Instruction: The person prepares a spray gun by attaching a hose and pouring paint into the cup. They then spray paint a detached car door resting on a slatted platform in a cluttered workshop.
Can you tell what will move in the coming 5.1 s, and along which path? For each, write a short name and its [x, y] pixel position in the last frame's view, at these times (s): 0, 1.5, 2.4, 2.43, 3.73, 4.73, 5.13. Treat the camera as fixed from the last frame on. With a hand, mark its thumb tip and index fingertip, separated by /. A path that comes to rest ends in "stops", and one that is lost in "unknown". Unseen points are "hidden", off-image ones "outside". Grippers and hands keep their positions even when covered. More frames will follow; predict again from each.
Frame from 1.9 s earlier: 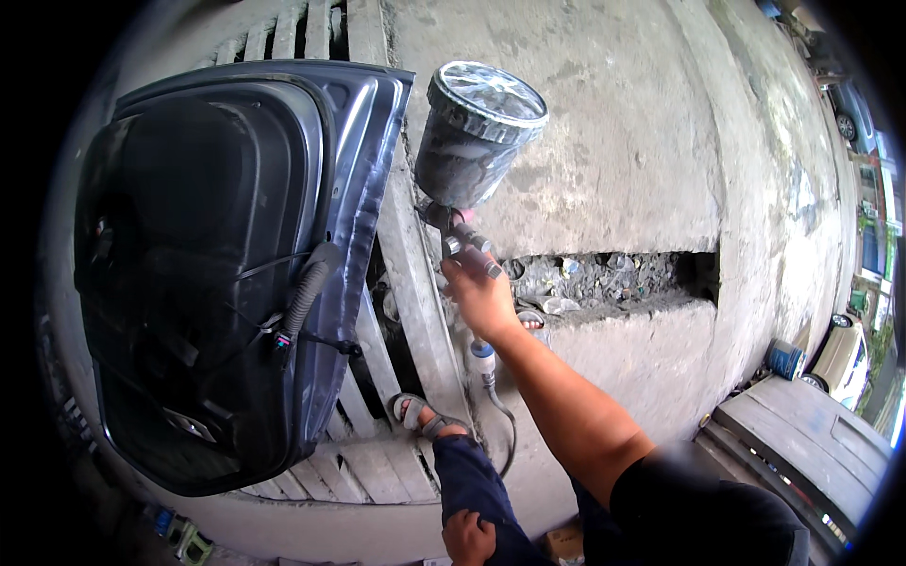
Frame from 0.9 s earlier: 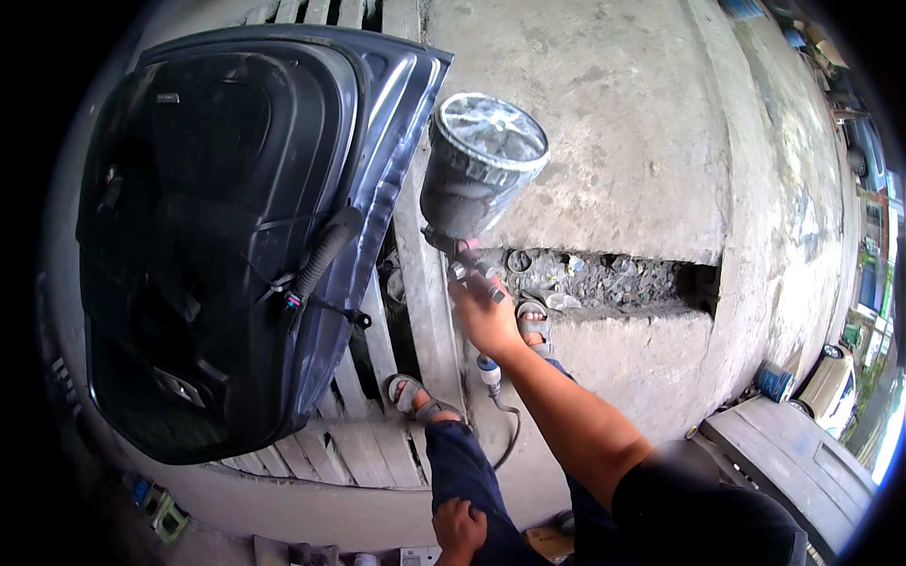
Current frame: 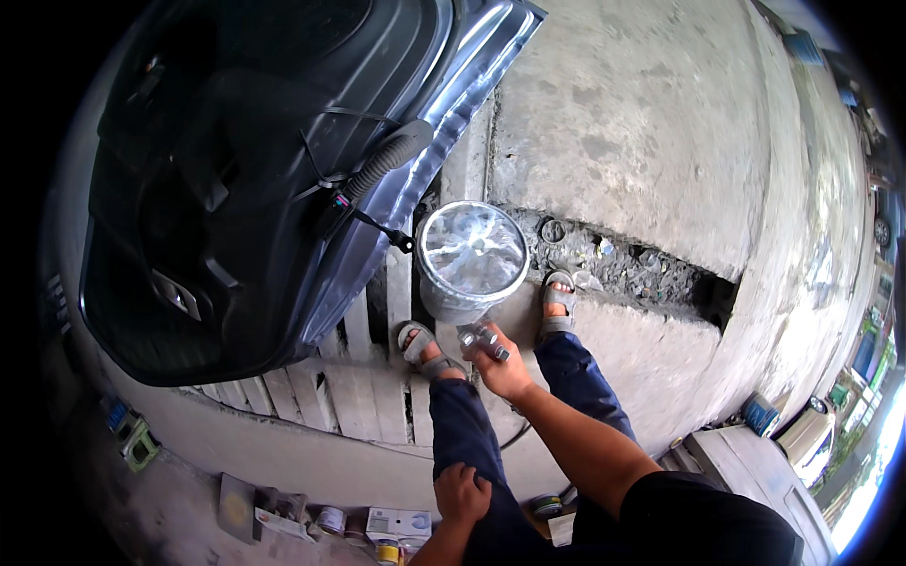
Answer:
spray gun with grey paint cup: [471, 290] [390, 317] [451, 297] [451, 297] [454, 257] [506, 245] [474, 265]
left hand: [480, 479]/[473, 474] [493, 499]/[488, 494] [497, 497]/[492, 490] [496, 497]/[492, 491] [500, 360]/[487, 365] [532, 347]/[521, 354] [476, 347]/[461, 356]
right hand: [467, 349]/[470, 329] [404, 381]/[412, 373] [441, 362]/[449, 348] [441, 362]/[450, 347] [454, 356]/[469, 320] [494, 334]/[507, 305] [489, 357]/[500, 327]

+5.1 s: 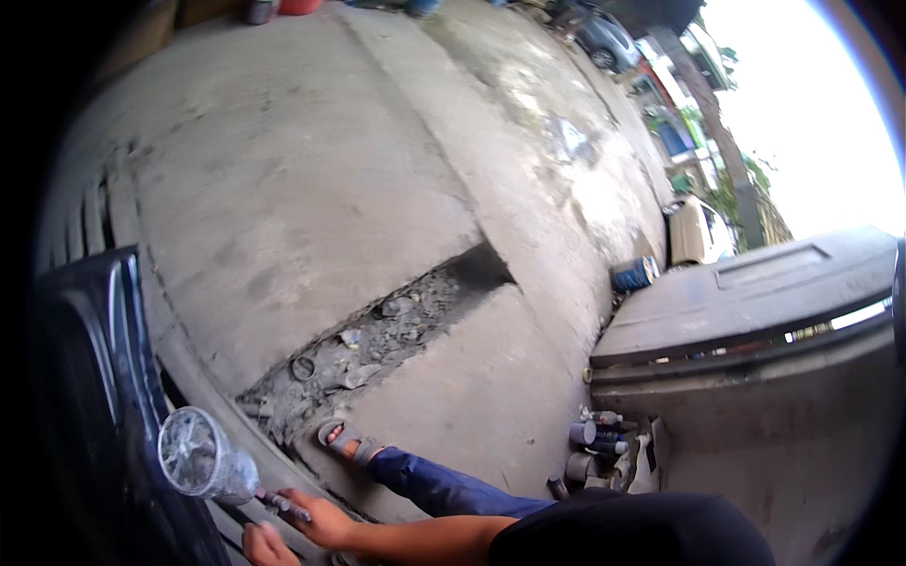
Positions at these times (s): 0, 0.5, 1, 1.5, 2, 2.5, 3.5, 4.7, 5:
spray gun with grey paint cup: [222, 470] [324, 543] [286, 515] [217, 521] [212, 519] [210, 512] [209, 512] [196, 503] [200, 503]
left hand: [266, 522]/[270, 533] [246, 552]/[261, 533] outside/[296, 555] outside outside stops
right hand: [290, 518]/[279, 493] outside/[343, 561] [338, 560]/[336, 556] [270, 562]/[269, 551] [262, 562]/[265, 550] [262, 556]/[264, 543] [262, 557]/[262, 541] [250, 552]/[248, 536] [252, 551]/[253, 537]

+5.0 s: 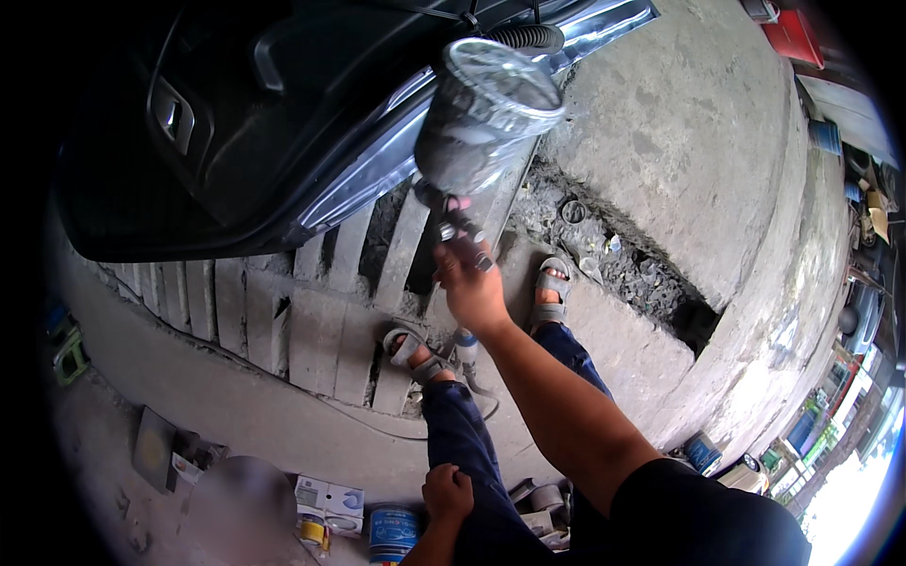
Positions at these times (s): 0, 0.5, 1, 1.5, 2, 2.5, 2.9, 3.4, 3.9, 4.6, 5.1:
spray gun with grey paint cup: [467, 156] [498, 155] [455, 186] [487, 192] [568, 184] [519, 159] [499, 186] [607, 159] [552, 134] [534, 125] [607, 122]
right hand: [438, 248]/[450, 242] [460, 246]/[469, 239] [438, 272]/[448, 271] [459, 271]/[467, 268] [516, 248]/[508, 252] [473, 236]/[481, 236] [463, 258]/[470, 251] [553, 209]/[542, 220] [526, 200]/[523, 204] [518, 196]/[517, 193] [570, 171]/[561, 176]

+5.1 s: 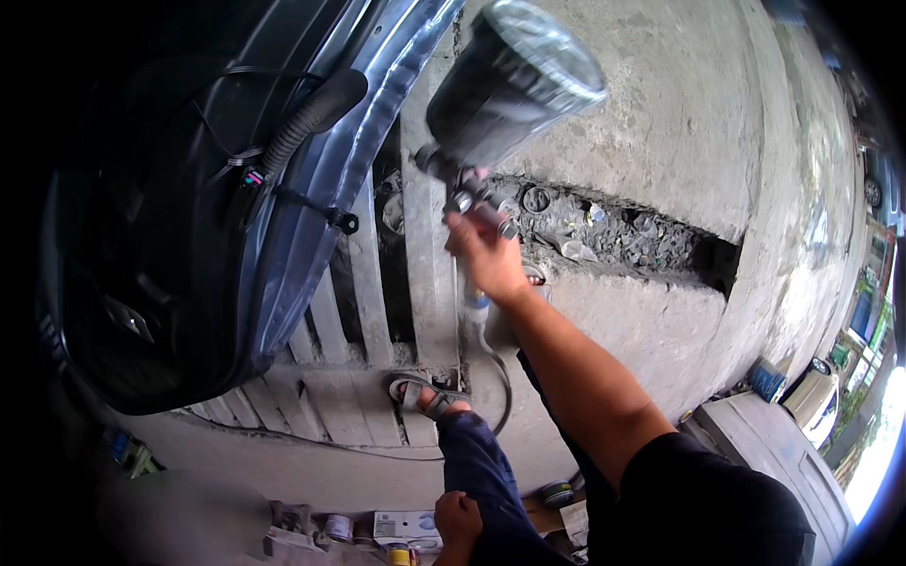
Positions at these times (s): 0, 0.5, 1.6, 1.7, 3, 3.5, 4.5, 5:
spray gun with grey paint cup: [478, 127] [440, 191] [493, 180] [513, 164] [484, 110] [596, 10] outside [521, 14]
left hand: [466, 498]/[463, 496] [468, 499]/[466, 496] [472, 499]/[470, 496] [472, 498]/[470, 495] [484, 480]/[476, 469] [480, 473]/[474, 462] [494, 469]/[487, 462] [490, 469]/[483, 461]
right hand: [453, 214]/[453, 216] [431, 285]/[439, 274] [456, 276]/[457, 282] [474, 252]/[474, 262] [487, 187]/[486, 187] [562, 59]/[557, 71] [543, 51]/[548, 65] [498, 97]/[511, 110]

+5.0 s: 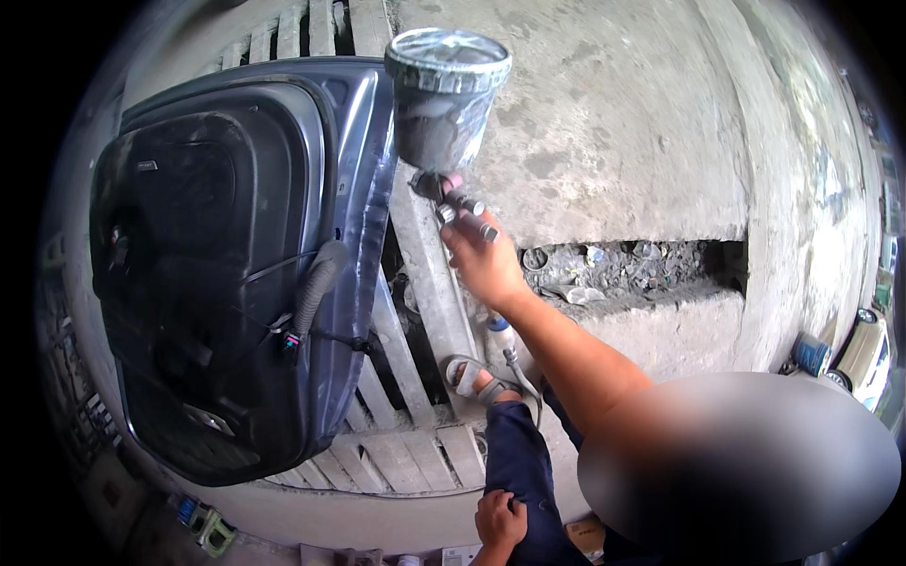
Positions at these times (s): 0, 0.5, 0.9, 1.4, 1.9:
spray gun with grey paint cup: [443, 141] [431, 129] [426, 152] [428, 138] [433, 178]
right hand: [444, 233]/[461, 235] [429, 223]/[449, 226] [427, 245]/[441, 244] [429, 233]/[447, 234] [440, 267]/[450, 257]

